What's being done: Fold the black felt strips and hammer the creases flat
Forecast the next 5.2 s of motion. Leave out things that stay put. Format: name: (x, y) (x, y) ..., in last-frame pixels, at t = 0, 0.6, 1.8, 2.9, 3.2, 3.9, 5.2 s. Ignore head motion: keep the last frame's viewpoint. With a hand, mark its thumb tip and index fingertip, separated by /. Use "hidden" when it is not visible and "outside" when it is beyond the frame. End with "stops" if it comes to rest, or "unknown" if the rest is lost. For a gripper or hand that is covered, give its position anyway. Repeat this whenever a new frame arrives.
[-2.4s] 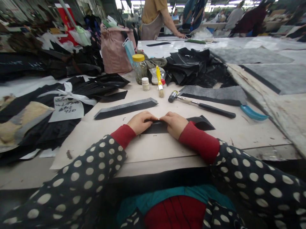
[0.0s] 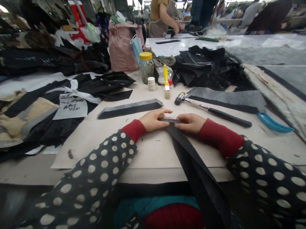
black folded felt strip: (196, 169) (198, 168) (205, 172) (207, 172) (207, 173) (203, 173) (212, 170)
left hand: (169, 126)/(173, 114) (165, 122)/(169, 122) (164, 125)/(164, 128) (171, 126)/(176, 123) (171, 126)/(176, 124) (173, 126)/(178, 126) (177, 124)/(176, 126)
right hand: (174, 127)/(175, 126) (176, 124)/(171, 121) (176, 125)/(171, 125) (182, 122)/(178, 121) (184, 123)/(179, 123) (190, 113)/(183, 112) (179, 123)/(180, 125)

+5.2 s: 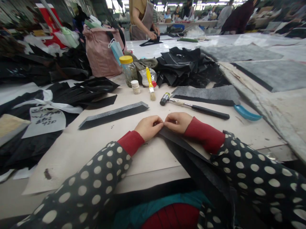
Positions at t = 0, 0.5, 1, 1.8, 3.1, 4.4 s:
black folded felt strip: (198, 165) (197, 163) (194, 163) (194, 160) (162, 122) (167, 129)
left hand: (163, 124)/(163, 126) (163, 122)/(162, 124) (163, 121)/(162, 123) (162, 118)/(159, 124) (158, 120)/(159, 117) (174, 133)/(167, 130)
right hand: (165, 123)/(167, 125) (164, 115)/(168, 122) (164, 122)/(166, 125) (162, 123)/(166, 125) (172, 120)/(169, 115) (172, 139)/(173, 131)

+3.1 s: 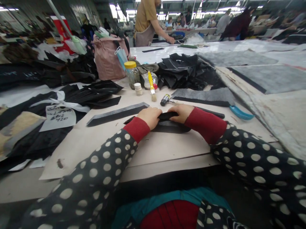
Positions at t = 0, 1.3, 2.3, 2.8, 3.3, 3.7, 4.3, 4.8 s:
black folded felt strip: (162, 121) (166, 126) (155, 125) (156, 126) (156, 125) (159, 125) (154, 126) (153, 128)
mallet with black handle: (191, 107) (191, 107) (206, 112) (212, 135) (208, 134) (207, 117) (198, 129) (185, 130)
left hand: (158, 119)/(159, 116) (172, 129)/(166, 128) (174, 127)/(179, 125) (170, 128)/(175, 128) (168, 129)/(169, 125) (164, 129)/(164, 125) (153, 126)/(156, 124) (148, 127)/(153, 125)
right hand: (171, 119)/(168, 114) (171, 136)/(172, 128) (215, 123)/(208, 115) (221, 141)/(211, 131) (215, 143)/(205, 133) (215, 136)/(206, 121) (203, 139)/(196, 127) (195, 135)/(185, 125)

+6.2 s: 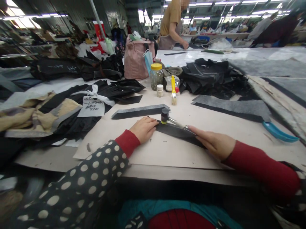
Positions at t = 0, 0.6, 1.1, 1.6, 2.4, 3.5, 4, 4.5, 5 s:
black folded felt strip: (171, 130) (172, 130) (172, 129) (171, 129) (173, 130) (173, 132) (170, 131) (176, 131) (183, 132)
mallet with black handle: (191, 130) (179, 115) (192, 122) (217, 141) (212, 120) (215, 121) stops
left hand: (155, 128)/(159, 124) (156, 129)/(155, 129) (156, 128)/(155, 129) (156, 128)/(154, 128) (182, 122)/(182, 123) (197, 129)/(196, 132) (197, 129)/(196, 131) (196, 128)/(194, 131) (193, 126)/(191, 130)
right hand: (201, 132)/(190, 120) (185, 124)/(176, 114) (203, 132)/(192, 121) (232, 147)/(219, 133) (215, 123)/(209, 117) (202, 133)/(200, 133) (202, 131)/(200, 133) (204, 131)/(202, 134) (205, 128)/(203, 133)

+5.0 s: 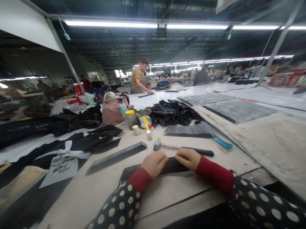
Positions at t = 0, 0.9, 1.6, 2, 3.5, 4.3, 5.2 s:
black folded felt strip: (160, 167) (171, 172) (166, 171) (170, 172) (161, 151) hidden hidden
mallet with black handle: (183, 149) (174, 151) (168, 158) (178, 149) (183, 149) stops
grey and black felt strip: (190, 130) (190, 130) (190, 130) (190, 130) (190, 130) (192, 130) (189, 137)
left hand: (166, 159)/(166, 162) (154, 185)/(157, 177) (153, 186)/(156, 178) (153, 185)/(156, 177) (151, 191)/(159, 184) (153, 192)/(162, 188) (172, 139)/(171, 140)
right hand: (176, 158)/(177, 162) (186, 161)/(180, 154) (178, 180)/(168, 164) (187, 160)/(179, 149) (175, 145)/(168, 144) (174, 140)/(174, 138) (173, 137)/(172, 138)

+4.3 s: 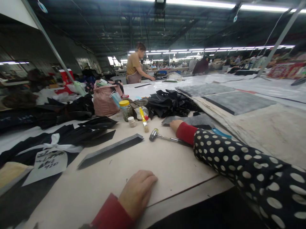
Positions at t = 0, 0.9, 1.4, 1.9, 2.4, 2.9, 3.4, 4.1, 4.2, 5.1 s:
mallet with black handle: (178, 141) (178, 141) (178, 141) (178, 141) (178, 141) (178, 141) (177, 135) stops
grey and black felt strip: (190, 122) (187, 129) (211, 107) (242, 71) (149, 158) (147, 157) (153, 162) (150, 164) stops
grey and black felt strip: (111, 150) (111, 150) (111, 150) (111, 150) (111, 150) (111, 150) (111, 150) (111, 150) (111, 150) (119, 149)
left hand: (149, 185)/(159, 181) (170, 131)/(168, 131) (169, 129)/(167, 131) (154, 125)/(155, 123) (109, 133)/(111, 131) (139, 146)/(138, 144) (150, 168)/(154, 164) (135, 148)/(136, 145) (136, 149)/(137, 145) (134, 141)/(134, 142)
right hand: (172, 132)/(171, 129) (171, 129)/(170, 129) (233, 92)/(224, 96) (254, 76)/(237, 81) (167, 135)/(166, 133) (170, 136)/(170, 135) (179, 137)/(175, 135) (158, 147)/(155, 148) (153, 152)/(150, 154) (146, 148)/(150, 149)

